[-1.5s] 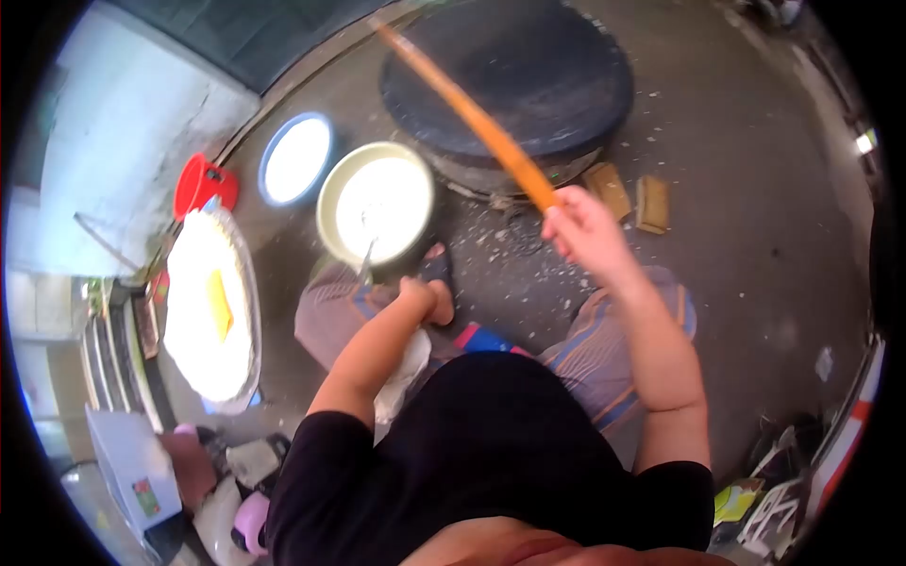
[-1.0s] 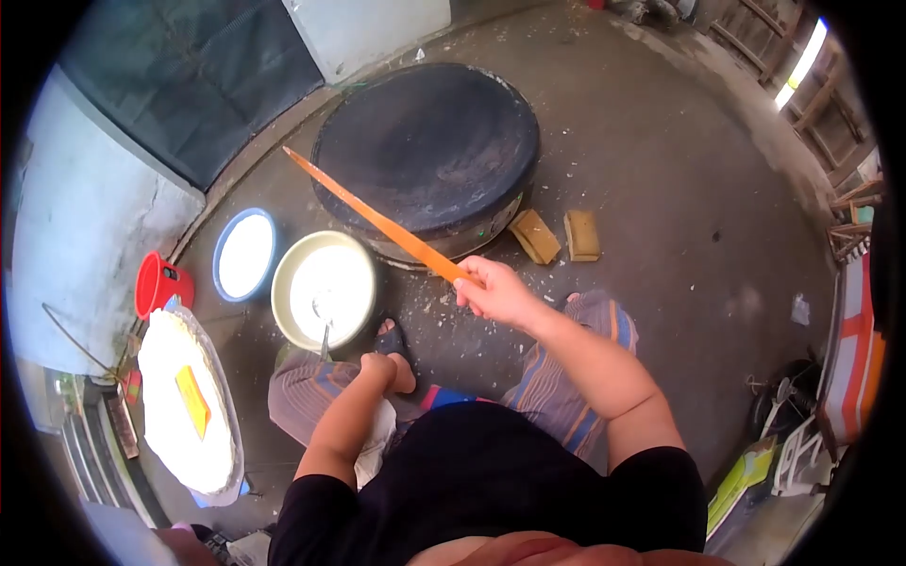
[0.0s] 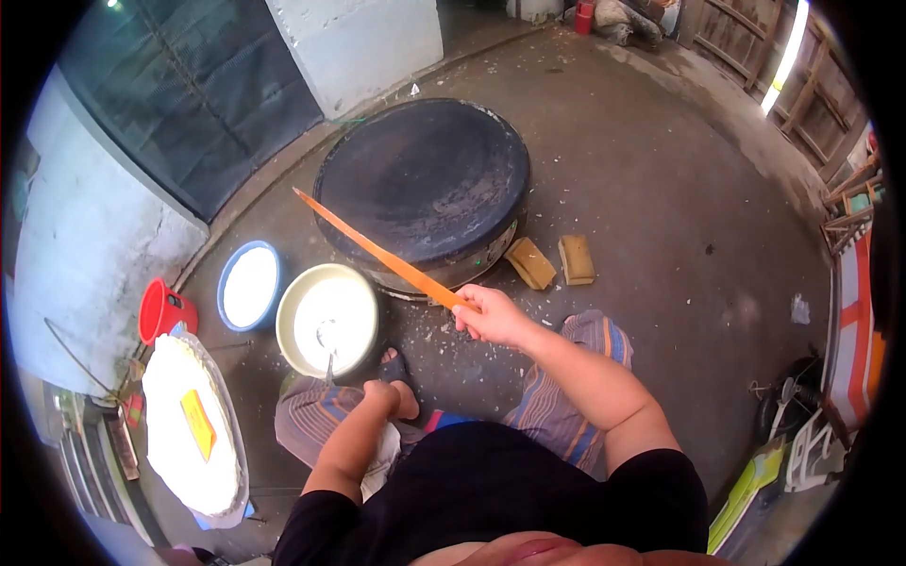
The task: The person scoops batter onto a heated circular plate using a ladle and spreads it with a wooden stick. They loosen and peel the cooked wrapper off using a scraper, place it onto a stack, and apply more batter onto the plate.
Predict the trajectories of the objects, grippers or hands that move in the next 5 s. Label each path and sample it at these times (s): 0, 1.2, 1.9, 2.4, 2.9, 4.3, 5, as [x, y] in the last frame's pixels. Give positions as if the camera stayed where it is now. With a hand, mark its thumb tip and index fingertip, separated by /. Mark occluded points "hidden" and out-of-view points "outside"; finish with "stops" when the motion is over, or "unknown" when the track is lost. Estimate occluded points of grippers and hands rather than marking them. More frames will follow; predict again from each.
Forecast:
long wooden spreading stick: [386, 258] [389, 261] [390, 262] [392, 263] hidden [401, 246] [398, 241]
white patterned towel: [384, 457] [384, 457] [384, 457] [384, 457] [384, 457] [393, 509] [451, 557]
left hand: [396, 404]/[387, 397] [396, 403]/[391, 398] [398, 402]/[390, 398] [396, 411]/[394, 398] [403, 405]/[400, 399] outside outside

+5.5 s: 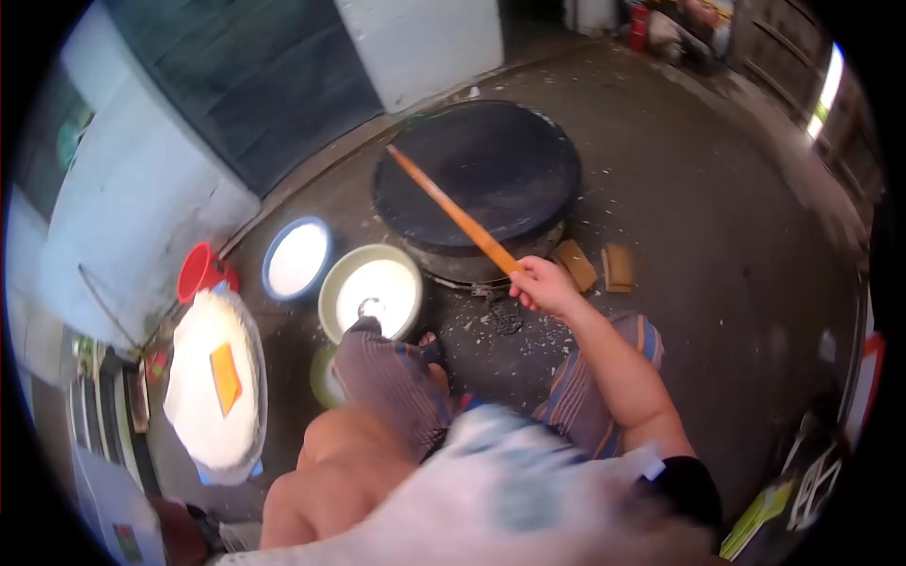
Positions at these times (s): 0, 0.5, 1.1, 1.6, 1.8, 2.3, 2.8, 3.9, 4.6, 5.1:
long wooden spreading stick: [462, 219] [460, 219] [461, 223] [459, 224] [461, 227] [455, 227] [456, 245] [442, 244] [443, 251] [437, 253]
white patterned towel: [517, 498] [693, 479] [651, 484] [495, 503] [535, 505] [444, 426] [411, 420] stops
metal ladle: [369, 307] [369, 307] [369, 307] [369, 307] [369, 307] [369, 307] [359, 340] [362, 305] [363, 323] [351, 299]
left hand: outside [274, 554]/outside [391, 536]/[452, 553] [530, 558]/[527, 552] [520, 535]/[508, 522] [388, 473]/[392, 462] [353, 352]/[347, 351] [366, 328]/[365, 333] [362, 351]/[360, 353] [356, 327]/[358, 332]
right hand: [513, 275]/[511, 276] [514, 274]/[511, 274] [517, 275]/[514, 278] [512, 278]/[510, 279] [517, 278]/[514, 277] [517, 282]/[514, 283] [510, 290]/[508, 291] [494, 286]/[492, 285] [493, 288]/[492, 288] [488, 290]/[487, 290]

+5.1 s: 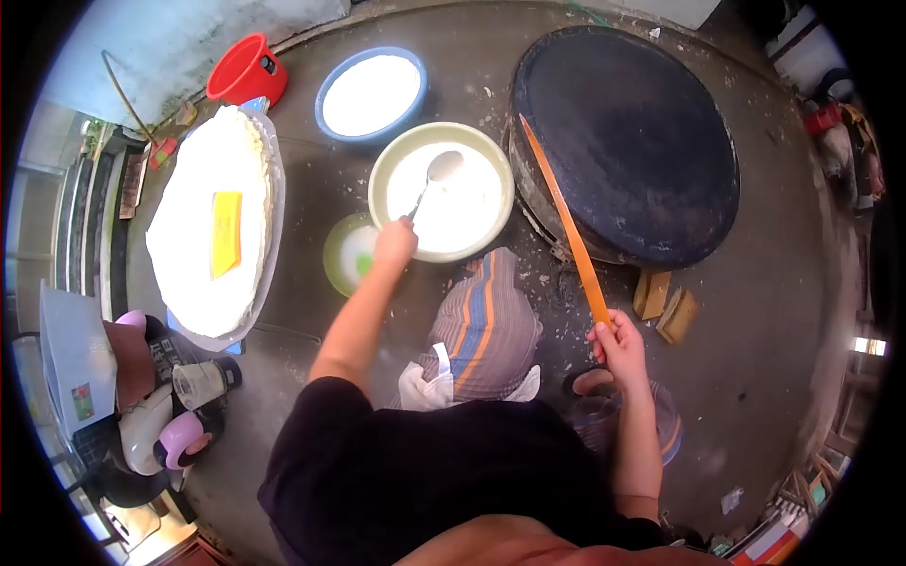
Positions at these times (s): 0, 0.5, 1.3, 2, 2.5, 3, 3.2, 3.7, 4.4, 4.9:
long wooden spreading stick: [572, 232] [576, 230] [571, 234] [567, 221] [588, 230] [631, 197] [637, 173] [607, 143] [616, 160] [610, 119]
metal ladle: [423, 192] [440, 244] [395, 224] [390, 234] [386, 182] [531, 60] [549, 73] [542, 99] [555, 50] [534, 37]
left hand: [413, 230]/[411, 234] [421, 259]/[422, 264] [383, 256]/[381, 255] [378, 257]/[395, 261] [371, 219]/[392, 221] [518, 85]/[528, 97] [543, 103]/[551, 110] [541, 142]/[543, 132] [543, 71]/[553, 74] [506, 67]/[537, 64]
right hand: [599, 324]/[596, 317] [601, 323]/[599, 316] [599, 326]/[597, 319] [601, 316]/[595, 311] [618, 340]/[621, 328] [649, 290]/[654, 269] [657, 259]/[665, 231] [637, 212]/[638, 184] [657, 239]/[657, 206] [629, 168]/[630, 147]

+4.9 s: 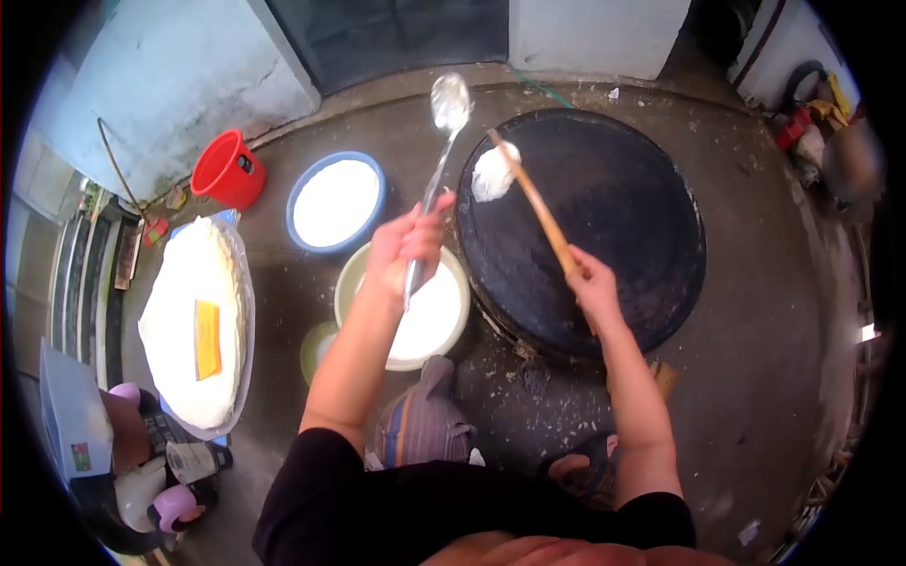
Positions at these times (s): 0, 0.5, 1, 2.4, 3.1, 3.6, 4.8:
long wooden spreading stick: [548, 224] [555, 222] [540, 228] [598, 189] [631, 186] [634, 217] [671, 268]
metal ladle: [436, 177] [385, 316] [394, 323] [398, 326] [400, 326] [398, 324] [359, 319]
left hand: [419, 207]/[447, 200] [373, 340]/[392, 334] [385, 345]/[401, 338] [389, 345]/[405, 340] [388, 344]/[404, 341] [388, 341]/[404, 338] [347, 333]/[364, 329]
right hand: [570, 273]/[572, 248] [584, 272]/[580, 247] [561, 263]/[562, 237] [607, 226]/[608, 202] [632, 226]/[639, 204] [622, 255]/[640, 231] [667, 313]/[676, 295]

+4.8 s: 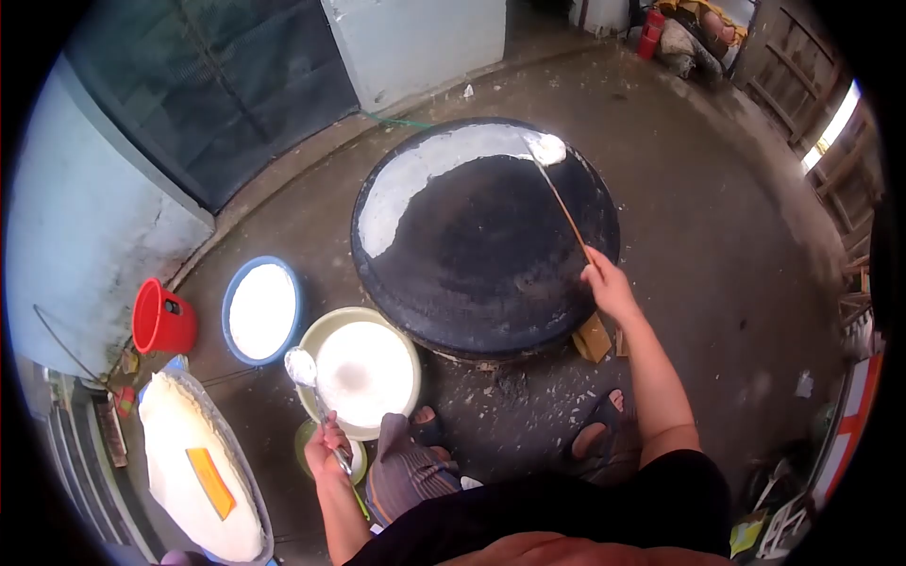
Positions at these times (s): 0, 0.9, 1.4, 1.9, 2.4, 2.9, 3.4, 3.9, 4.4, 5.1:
long wooden spreading stick: [573, 226] [560, 199] [529, 216] [546, 220] [503, 238] [497, 243] [472, 281] [463, 345] [375, 307] [411, 373]
metal ladle: [321, 408] [355, 390] [356, 398] [350, 402] [351, 405] [351, 406] [348, 408] [345, 420] [335, 427] [327, 430]
left hand: [317, 424]/[330, 414] [355, 412]/[371, 400] [352, 419]/[370, 408] [350, 425]/[368, 414] [350, 425]/[369, 414] [352, 428]/[371, 417] [349, 430]/[367, 419] [345, 438]/[363, 428] [339, 449]/[356, 439] [331, 452]/[349, 441]
right hand: [591, 268]/[591, 247] [576, 215]/[568, 209] [556, 238]/[551, 229] [554, 248]/[552, 238] [537, 254]/[529, 245] [524, 268]/[519, 256] [513, 297]/[506, 283] [511, 390]/[508, 369] [391, 352]/[388, 315] [416, 415]/[427, 376]

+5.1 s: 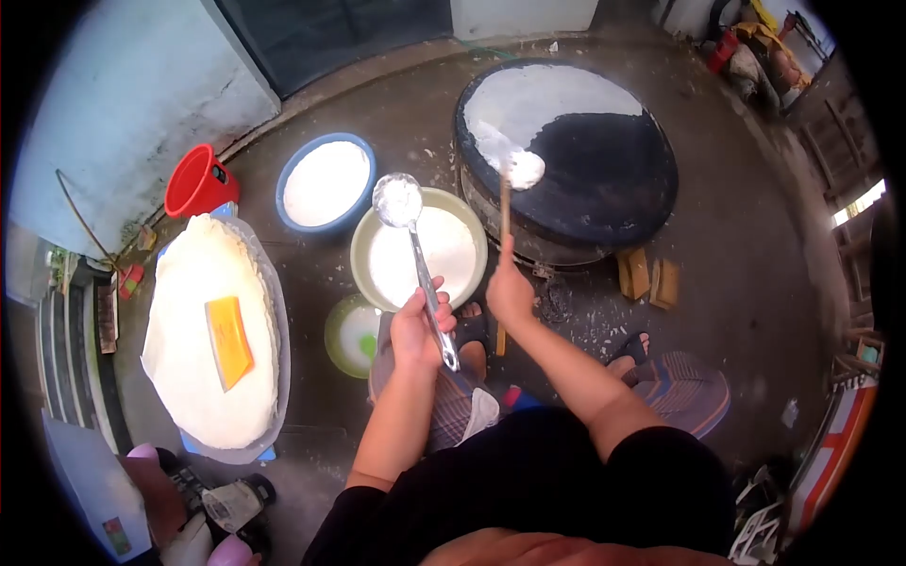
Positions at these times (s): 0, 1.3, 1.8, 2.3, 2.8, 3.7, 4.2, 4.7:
long wooden spreading stick: [505, 233] [615, 243] [650, 238] [644, 246] [672, 218] [682, 157] [678, 164] [643, 154]
metal ladle: [420, 263] [446, 265] [458, 262] [478, 248] [483, 232] [493, 213] [498, 218] [485, 230]
left hand: [418, 290]/[439, 281] [441, 285]/[461, 278] [452, 278]/[471, 273] [469, 267]/[488, 262] [478, 252]/[494, 247] [488, 237]/[505, 231] [490, 240]/[504, 237] [477, 253]/[495, 248]
right hand: [500, 278]/[519, 240] [613, 283]/[621, 250] [653, 272]/[658, 251] [663, 271]/[660, 252] [691, 244]/[686, 228] [700, 180]/[691, 160] [686, 181]/[682, 174] [658, 177]/[653, 171]

